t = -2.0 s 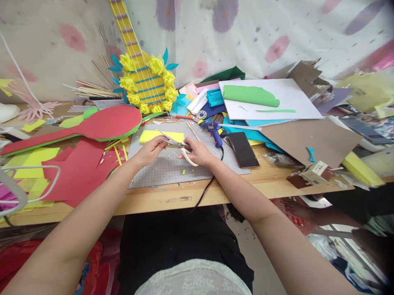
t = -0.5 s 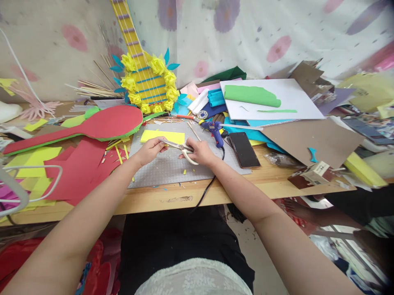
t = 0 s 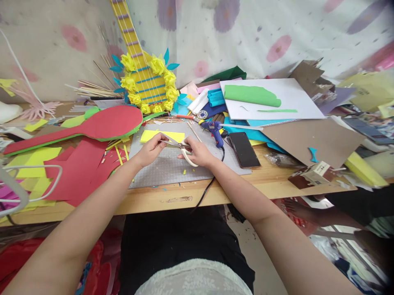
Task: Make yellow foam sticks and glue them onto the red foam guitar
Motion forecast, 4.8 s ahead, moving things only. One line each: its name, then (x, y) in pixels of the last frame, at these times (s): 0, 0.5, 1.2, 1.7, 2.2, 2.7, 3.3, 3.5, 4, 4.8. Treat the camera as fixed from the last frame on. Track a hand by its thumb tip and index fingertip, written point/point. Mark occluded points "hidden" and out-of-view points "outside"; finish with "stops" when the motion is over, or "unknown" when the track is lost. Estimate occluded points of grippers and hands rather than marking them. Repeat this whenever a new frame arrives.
white-handled scissors: (183, 149) (185, 144) (191, 139) stops
blue hot glue gun: (214, 129) (214, 129) (214, 129) (214, 129) (214, 129) (214, 129) (214, 129) (214, 129) (214, 129) (205, 127)
bare wooden stick: (194, 131) (194, 131) (194, 131) (194, 131) (190, 130) (185, 129) (172, 125) (163, 130) (156, 136) (158, 141)
yellow wrapped stick: (166, 143) (165, 143) (149, 161) (144, 166) stops
left hand: (168, 142)/(167, 142) (168, 142)/(167, 143) (151, 162)/(150, 161) (152, 146)/(153, 145) (159, 131)/(156, 133) (165, 144)/(165, 145) (161, 141)/(163, 141) (164, 132)/(164, 133) (154, 132)/(151, 131) (159, 135)/(159, 134)
right hand: (179, 156)/(185, 147) (182, 148)/(188, 145) (193, 142)/(196, 137) (199, 136)/(198, 134) unknown

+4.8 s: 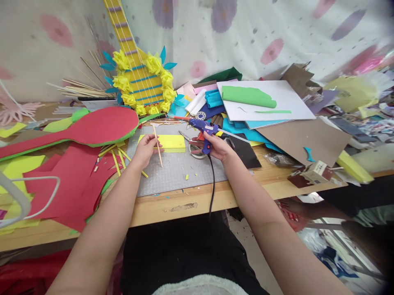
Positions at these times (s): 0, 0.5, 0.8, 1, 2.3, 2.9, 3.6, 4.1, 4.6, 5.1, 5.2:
blue hot glue gun: (206, 129) (213, 122) (207, 124) (202, 125) (187, 113) (198, 113) (185, 146) stops
yellow folded sheet: (166, 143) (166, 143) (166, 143) (166, 143) (157, 135) (163, 136) stops
right hand: (204, 130)/(199, 136) (207, 126)/(205, 126) (202, 129)/(201, 129) (200, 129)/(198, 131) (180, 113)/(180, 117) (192, 116)/(193, 118) (185, 152)/(191, 158) stops

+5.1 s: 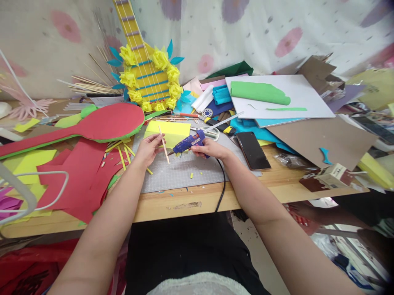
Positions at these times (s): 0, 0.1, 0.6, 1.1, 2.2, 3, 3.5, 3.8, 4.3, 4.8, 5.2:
blue hot glue gun: (191, 142) (191, 142) (192, 141) (193, 137) (200, 131) (204, 128) (202, 133) (226, 116) (226, 122) (217, 118) (223, 128)
bare wooden stick: (164, 143) (164, 144) (166, 146) (168, 149) (170, 155) (171, 156) (170, 155) (158, 142) (156, 139) (157, 139) (154, 132)
left hand: (164, 135)/(164, 135) (164, 135)/(164, 135) (167, 136)/(167, 136) (170, 138)/(170, 138) (175, 143)/(175, 143) (176, 146)/(177, 145) (174, 144)/(174, 143) (157, 131)/(160, 130) (152, 130)/(154, 128) (153, 129)/(155, 129) (151, 121)/(153, 121)
right hand: (190, 148)/(198, 154) (191, 149)/(199, 155) (190, 147)/(198, 153) (191, 144)/(200, 150) (196, 137)/(205, 144) (200, 134)/(209, 140) (200, 139)/(206, 147) (218, 122)/(217, 128) (220, 124)/(221, 126) (210, 122)/(213, 123) (218, 139)/(228, 133)

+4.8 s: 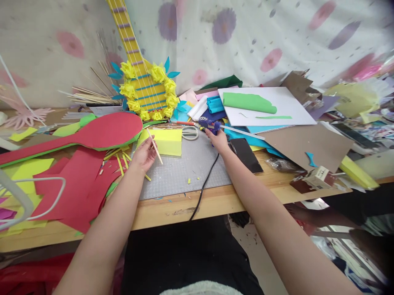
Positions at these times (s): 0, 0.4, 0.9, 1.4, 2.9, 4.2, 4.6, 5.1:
blue hot glue gun: (211, 126) (217, 135) stops
bare wooden stick: (155, 147) (153, 140) (172, 139) (163, 139) (179, 159) (168, 160) (166, 161) (165, 159)
left hand: (151, 137)/(153, 137) (150, 130)/(152, 129) (168, 140)/(170, 140) (161, 141)/(161, 141) (176, 158)/(176, 160) (152, 159)/(153, 159) (140, 160)/(134, 160) (143, 159)/(141, 161)
right hand: (206, 130)/(208, 131) (213, 146)/(222, 140) (192, 147)/(196, 149) (182, 155)/(182, 157) (188, 156)/(187, 157) (188, 158)/(188, 158) (192, 155)/(190, 154) (187, 154)/(186, 155)

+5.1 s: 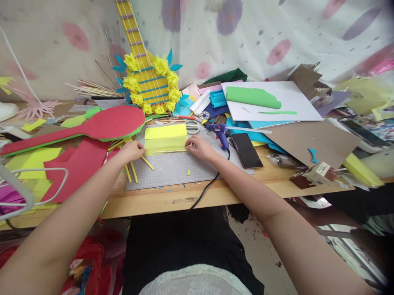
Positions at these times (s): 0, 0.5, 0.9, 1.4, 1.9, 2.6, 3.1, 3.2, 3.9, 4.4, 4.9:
left hand: (145, 151)/(143, 153) (148, 152)/(143, 146) (148, 153)/(142, 148) (148, 155)/(141, 147) (147, 154)/(141, 148) (171, 153)/(171, 153) (173, 152)/(171, 152) (173, 151)/(170, 151) (172, 147)/(170, 147) (177, 159)/(180, 152) (177, 158)/(179, 149)

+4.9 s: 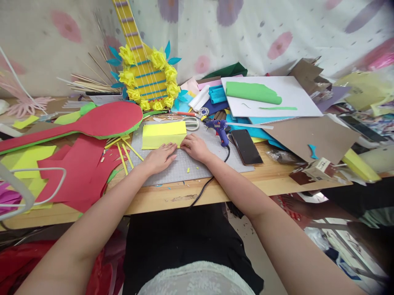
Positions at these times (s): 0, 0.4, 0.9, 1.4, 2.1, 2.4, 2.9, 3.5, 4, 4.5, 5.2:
yellow folded sheet: (164, 135) (165, 135) (164, 134) (164, 134) (168, 133) (168, 137) (169, 120) (175, 122) (174, 122) (173, 122) (170, 131)
left hand: (176, 156)/(178, 146) (177, 156)/(179, 146) (179, 156)/(177, 144) (177, 150)/(174, 139) (169, 141)/(171, 144) (168, 144)/(170, 145) (165, 140)/(167, 140) (167, 137)/(166, 137) (166, 137)/(166, 135) (166, 136)/(164, 135) (164, 137)/(162, 137)
right hand: (182, 147)/(181, 148) (192, 137)/(187, 136) (182, 146)/(181, 142) (183, 146)/(180, 146) (175, 147)/(175, 146) (176, 132)/(176, 125) (188, 119)/(186, 119) (194, 123)/(192, 123) (193, 122)/(192, 122) (192, 123)/(190, 123) (207, 137)/(209, 141)

